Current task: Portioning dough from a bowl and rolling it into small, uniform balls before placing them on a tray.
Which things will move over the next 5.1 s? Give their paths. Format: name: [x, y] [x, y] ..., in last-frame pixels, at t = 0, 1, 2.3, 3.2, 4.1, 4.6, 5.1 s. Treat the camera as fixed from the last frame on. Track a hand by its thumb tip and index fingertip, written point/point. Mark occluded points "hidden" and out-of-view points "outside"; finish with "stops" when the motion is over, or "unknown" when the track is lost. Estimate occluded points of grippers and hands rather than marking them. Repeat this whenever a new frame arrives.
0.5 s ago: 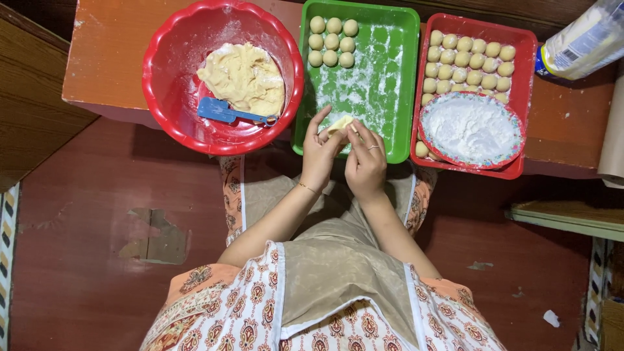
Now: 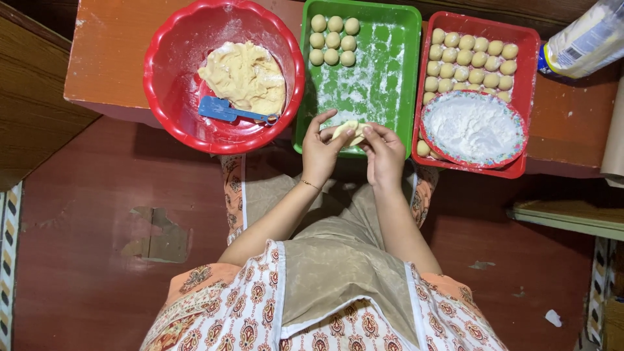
left hand: [351, 132]/[333, 111] [350, 128]/[337, 114] [352, 127]/[346, 118] [352, 131]/[349, 120] [351, 126]/[346, 115] [357, 129]/[357, 119] [349, 133]/[365, 121]
right hand: [366, 128]/[370, 124] [361, 128]/[369, 123] [363, 127]/[373, 122] [367, 132]/[368, 129] [369, 137]/[369, 130] [355, 139]/[361, 121] [351, 126]/[358, 98]

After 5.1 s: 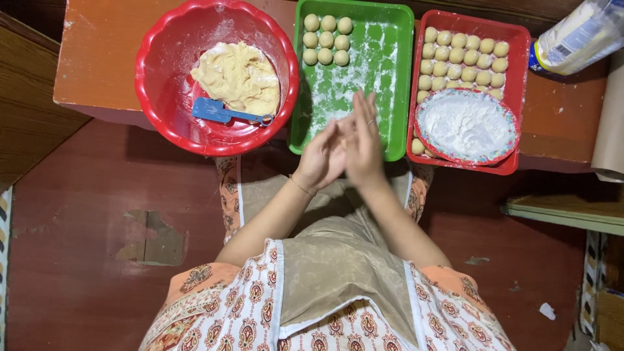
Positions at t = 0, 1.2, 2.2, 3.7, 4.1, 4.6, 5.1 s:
small piece of pale yellow dough: hidden [368, 156] [343, 153] [351, 162] hidden hidden hidden
left hand: [344, 130]/[361, 118] [348, 147]/[365, 99] [335, 109]/[373, 95] [343, 129]/[351, 106] [346, 152]/[334, 97] [378, 227]/[392, 148] [323, 166]/[342, 93]
right hand: [347, 124]/[353, 96] [409, 130]/[408, 68] [430, 154]/[423, 94] [357, 159]/[354, 120] [359, 156]/[338, 126] [421, 124]/[392, 85] [360, 145]/[352, 114]

